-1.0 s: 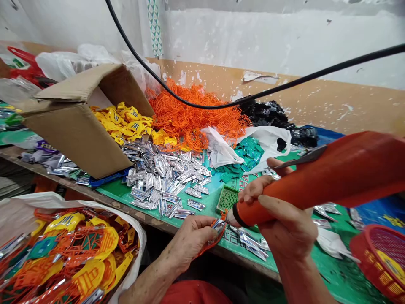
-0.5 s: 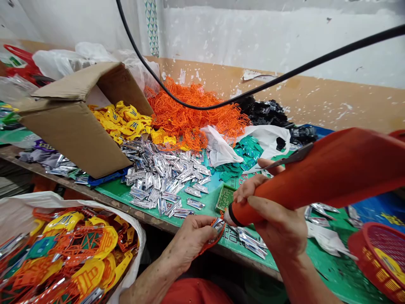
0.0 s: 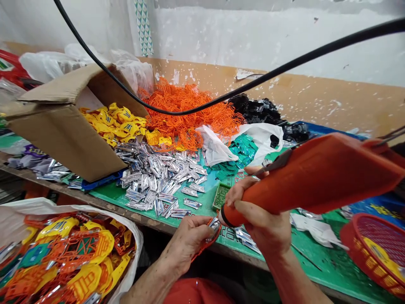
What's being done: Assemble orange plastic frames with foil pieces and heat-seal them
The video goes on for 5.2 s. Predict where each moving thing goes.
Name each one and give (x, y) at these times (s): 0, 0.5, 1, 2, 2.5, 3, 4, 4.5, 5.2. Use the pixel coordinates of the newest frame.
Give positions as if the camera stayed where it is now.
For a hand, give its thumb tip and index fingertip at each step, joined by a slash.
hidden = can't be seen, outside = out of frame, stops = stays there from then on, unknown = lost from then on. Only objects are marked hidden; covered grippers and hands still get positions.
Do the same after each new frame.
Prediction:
orange electric screwdriver: (310, 179) (321, 151) (273, 153) (268, 154) (266, 155) (264, 155) (300, 179) (281, 182) (281, 190)
orange plastic frame with teal and silver parts: (207, 231) (206, 229) (203, 227) (206, 224) stops
right hand: (232, 201)/(247, 171) (264, 164)/(277, 146) (244, 161)/(250, 159) (242, 161)/(246, 162) (241, 161)/(244, 162) (238, 161)/(243, 157) (250, 195)/(259, 159) (241, 199)/(249, 169) (225, 208)/(239, 171)

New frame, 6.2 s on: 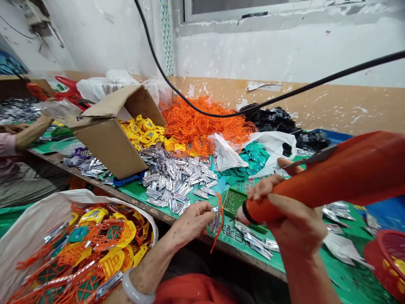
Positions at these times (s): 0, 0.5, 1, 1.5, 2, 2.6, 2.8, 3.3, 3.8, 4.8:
orange electric screwdriver: (329, 177) (338, 165) (302, 146) stops
orange plastic frame with teal and silver parts: (218, 221) (215, 215) (204, 228) (191, 204) (187, 203) (192, 206) (202, 215) (206, 218) (210, 208) (209, 204)
yellow plastic cover piece: hidden hidden hidden hidden (194, 151) (206, 183) (198, 200) (205, 196) (217, 203) (237, 213)
left hand: (219, 214)/(216, 219) (213, 200)/(213, 205) (207, 196)/(213, 199) (185, 190)/(188, 188) (184, 191)/(186, 189) (190, 190)/(194, 187) (200, 204)/(207, 189) (211, 208)/(215, 189) (212, 218)/(223, 195) (225, 229)/(238, 207)
right hand: (267, 193)/(280, 167) (292, 178)/(333, 159) (216, 233)/(206, 206) (193, 165)/(195, 161) (191, 147)/(194, 146) (192, 165)/(201, 176) (191, 179)/(202, 188) (210, 182)/(210, 175) (207, 205)/(209, 186) (237, 232)/(242, 198)

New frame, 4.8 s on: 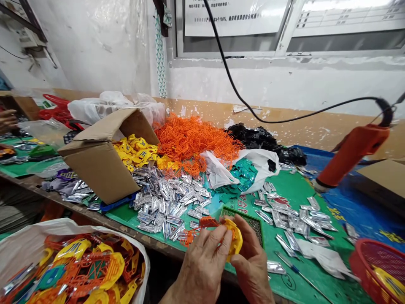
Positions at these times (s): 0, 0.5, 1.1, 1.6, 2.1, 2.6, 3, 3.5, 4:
orange electric screwdriver: (348, 157) (348, 157) (348, 157) (348, 157) (348, 157) (348, 157) (297, 160) (264, 175) (258, 177)
orange plastic frame with teal and silver parts: (206, 228) (205, 230) (217, 245) (204, 277) (204, 286) (210, 280) stops
yellow plastic cover piece: (234, 236) (232, 235) (224, 232) (207, 236) (211, 243) (215, 242) stops
left hand: (223, 256)/(234, 230) (226, 256)/(232, 233) (214, 262)/(233, 237) (204, 226)/(211, 234) (214, 246)/(217, 253) (221, 244)/(222, 254) (222, 245)/(222, 252) (221, 247)/(224, 254) (220, 247)/(226, 254)
right hand: (235, 258)/(237, 219) (230, 256)/(233, 221) (216, 240)/(221, 216) (210, 234)/(204, 220) (209, 241)/(203, 231) (331, 192)/(389, 181) (273, 167)/(275, 156) (244, 181)/(248, 176) (239, 183)/(243, 181)

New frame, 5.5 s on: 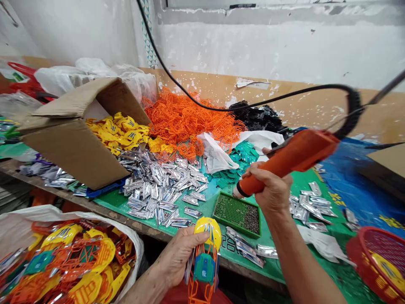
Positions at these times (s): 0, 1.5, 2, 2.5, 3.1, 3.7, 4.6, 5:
orange electric screwdriver: (288, 162) (298, 203) (338, 185) (272, 169) (267, 170) (270, 169) stops
right hand: (253, 169)/(260, 155) (230, 209)/(248, 181) (266, 190)/(279, 163) (245, 171)/(249, 174) stops

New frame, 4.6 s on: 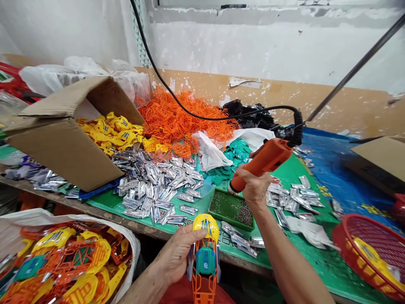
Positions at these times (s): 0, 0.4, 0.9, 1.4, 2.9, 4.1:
orange electric screwdriver: (261, 165) (260, 164) (261, 164) (263, 165) (298, 183) (294, 196)
right hand: (238, 168)/(241, 168) (236, 168)/(239, 169) (237, 168)/(240, 169) (238, 170)/(241, 170) (249, 198)/(262, 174) (236, 207)/(250, 178)

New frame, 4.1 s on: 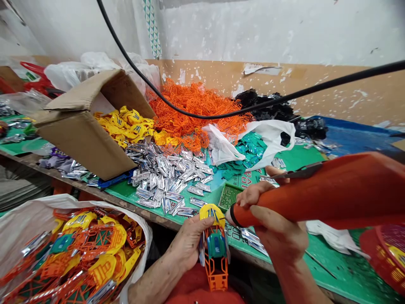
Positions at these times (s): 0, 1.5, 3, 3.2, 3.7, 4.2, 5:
orange electric screwdriver: (323, 194) (337, 156) (269, 159) (271, 159) (277, 159) (269, 160) (268, 159)
orange plastic frame with teal and silver parts: (215, 249) (212, 250) (208, 254) (211, 250) stops
right hand: (250, 203)/(268, 173) (275, 165)/(291, 146) (244, 165)/(247, 163) (246, 164)/(250, 164) (249, 163)/(255, 163) (244, 164)/(248, 163) (243, 164)/(247, 162)

